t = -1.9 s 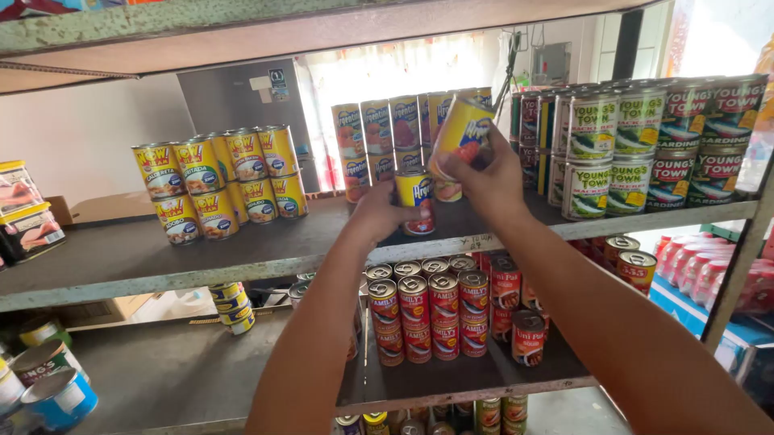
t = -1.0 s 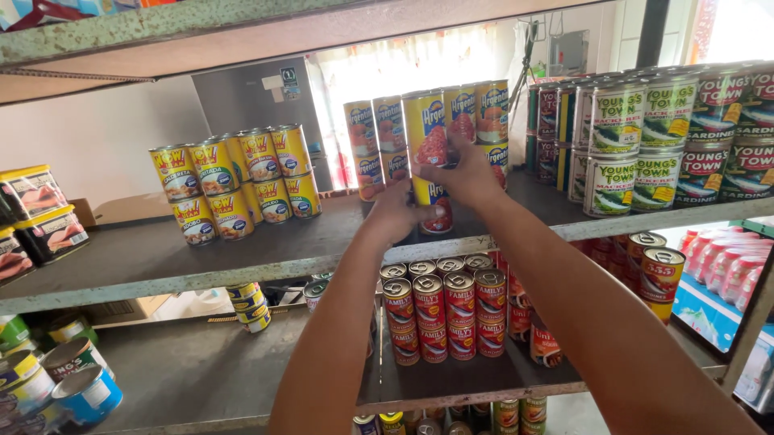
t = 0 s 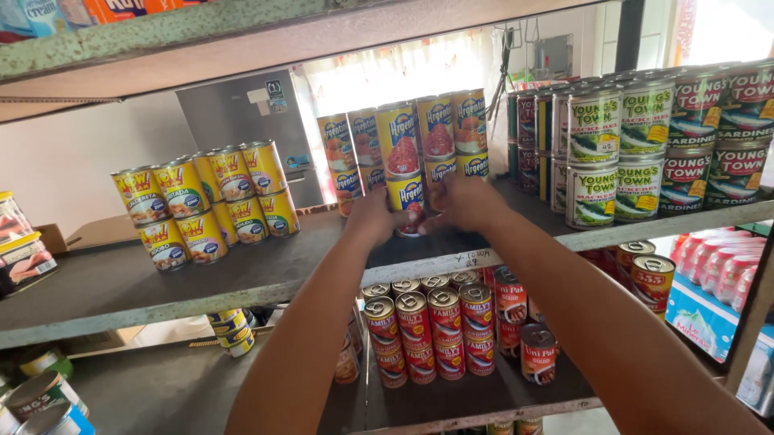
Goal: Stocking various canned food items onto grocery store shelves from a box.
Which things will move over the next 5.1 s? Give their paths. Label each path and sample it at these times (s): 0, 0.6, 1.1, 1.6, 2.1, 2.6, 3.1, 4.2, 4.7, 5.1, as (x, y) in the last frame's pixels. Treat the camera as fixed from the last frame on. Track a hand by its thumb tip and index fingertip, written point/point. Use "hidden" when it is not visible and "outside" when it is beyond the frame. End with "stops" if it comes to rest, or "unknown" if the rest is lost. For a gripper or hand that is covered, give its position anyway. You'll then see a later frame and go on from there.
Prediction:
yellow Argentina corned beef can: (408, 204) (411, 197) (411, 192) (413, 189) stops
yellow Argentina corned beef can: (399, 141) (403, 136) (403, 135) (403, 131) stops
left hand: (415, 217)/(396, 196) (415, 206)/(400, 182) (411, 201)/(397, 174) (412, 198)/(394, 171) (403, 192)/(393, 185) (464, 388)/(461, 375) outside outside outside outside
right hand: (424, 235)/(443, 195) (432, 236)/(438, 185) (429, 236)/(435, 183) (431, 233)/(435, 185) (442, 196)/(448, 190) (475, 349)/(474, 339) outside outside outside outside

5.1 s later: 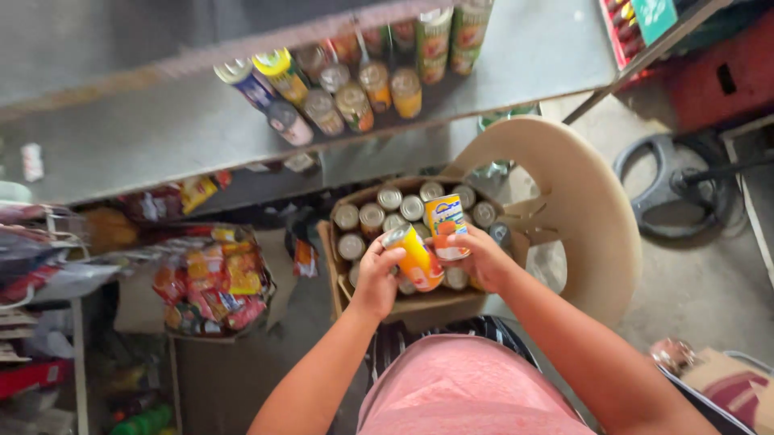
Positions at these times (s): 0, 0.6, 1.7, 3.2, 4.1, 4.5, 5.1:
yellow Argentina corned beef can: (414, 257) (368, 190) hidden hidden outside outside outside
yellow-orange Argentina meat can: (447, 227) (419, 169) hidden hidden hidden hidden hidden
left hand: (397, 252)/(399, 232) (392, 177)/(362, 139) unknown
right hand: (450, 238)/(437, 230) (412, 192)/(408, 146) unknown

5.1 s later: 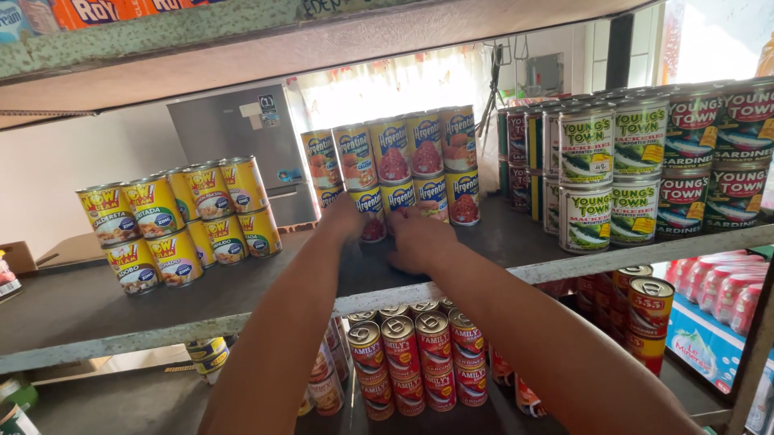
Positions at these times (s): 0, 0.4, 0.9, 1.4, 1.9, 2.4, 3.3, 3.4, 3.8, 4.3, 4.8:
yellow Argentina corned beef can: hidden hidden hidden hidden hidden hidden outside outside outside outside (371, 354)
yellow Argentina corned beef can: hidden hidden hidden hidden hidden outside outside outside outside outside (443, 344)
left hand: (374, 216)/(354, 204) (376, 217)/(354, 206) (365, 225)/(352, 218) (389, 373)/(395, 356) outside outside outside outside outside outside (399, 368)/(355, 294)
right hand: (393, 260)/(395, 223) (393, 263)/(393, 219) (404, 257)/(403, 236) (448, 334)/(438, 324) outside outside outside outside outside outside (424, 390)/(439, 305)

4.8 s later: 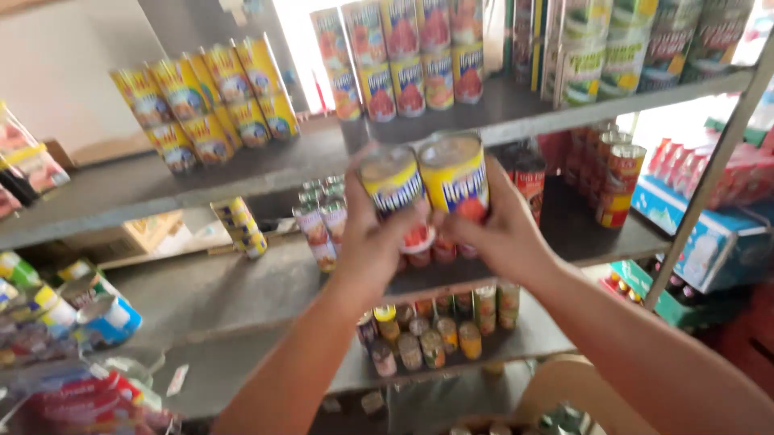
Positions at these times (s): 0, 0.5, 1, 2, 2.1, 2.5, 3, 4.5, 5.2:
yellow Argentina corned beef can: (398, 199) (356, 114) (359, 127) (361, 135) (361, 134) (360, 136) (356, 130) (348, 113) (350, 111)
yellow Argentina corned beef can: (458, 187) (404, 96) (403, 57) (347, 59) (347, 60) (347, 61) (337, 59) (333, 52) (336, 51)
left hand: (423, 206)/(380, 153) (373, 109)/(342, 82) (379, 128)/(355, 97) (378, 134)/(351, 103) (378, 133)/(352, 105) (376, 135)/(350, 111) (368, 132)/(340, 111) (358, 115)/(325, 100) (354, 121)/(319, 103)
right hand: (443, 222)/(454, 158) (394, 118)/(406, 91) (383, 75)/(396, 49) (338, 104)/(364, 65) (340, 105)/(372, 60) (339, 107)/(352, 85) (367, 129)/(375, 121) (375, 147)/(361, 117) (374, 140)/(369, 122)

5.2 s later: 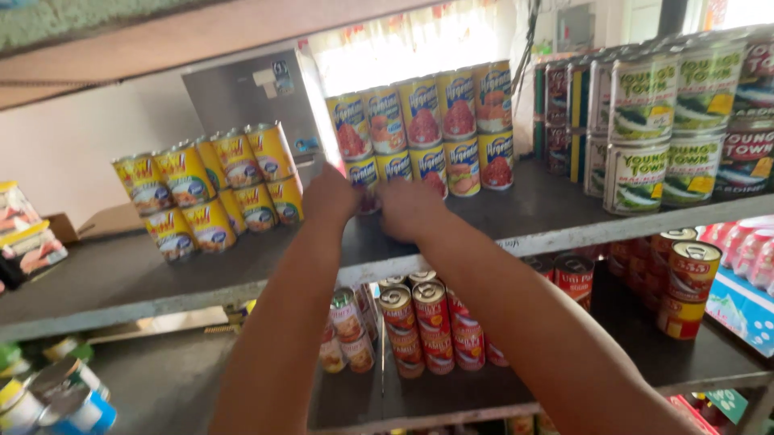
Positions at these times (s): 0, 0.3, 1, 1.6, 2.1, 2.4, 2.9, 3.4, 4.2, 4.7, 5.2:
yellow Argentina corned beef can: hidden hidden hidden hidden hidden hidden outside outside (462, 337) (430, 181) (438, 195)
yellow Argentina corned beef can: hidden hidden outside outside outside outside outside outside (536, 350) (507, 161) (494, 174)
left hand: (367, 195)/(331, 176) (374, 210)/(374, 188) outside outside outside outside outside outside (497, 340)/(443, 278) (449, 170)/(413, 131) (462, 214)/(436, 180)
right hand: (386, 217)/(381, 198) (399, 201)/(390, 171) outside outside outside outside outside outside (503, 377)/(502, 331) (485, 185)/(522, 166) (489, 208)/(517, 166)

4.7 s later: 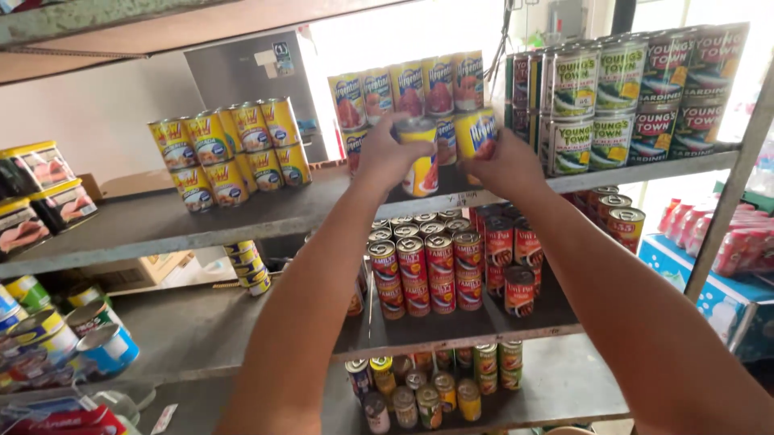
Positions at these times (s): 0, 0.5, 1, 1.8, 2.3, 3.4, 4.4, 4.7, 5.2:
yellow Argentina corned beef can: (418, 157) (424, 169) (433, 171) (437, 173) (448, 168) (468, 154) (471, 147) (471, 147) hidden
yellow Argentina corned beef can: (478, 144) (469, 155) (460, 93) (433, 104) (445, 102) (465, 95) (469, 90) hidden hidden
left hand: (433, 148)/(407, 117) (443, 185)/(424, 159) (433, 186)/(428, 159) (440, 185)/(429, 158) (449, 182)/(431, 165) (463, 163)/(452, 134) (460, 143)/(442, 138) (461, 190)/(458, 175) (430, 396)/(430, 388)
right hand: (462, 163)/(492, 149) (465, 183)/(490, 150) (440, 121)/(461, 94) (416, 140)/(444, 111) (431, 140)/(450, 105) (454, 123)/(473, 111) (481, 100)/(507, 75) (473, 152)/(482, 138) (470, 378)/(463, 371)

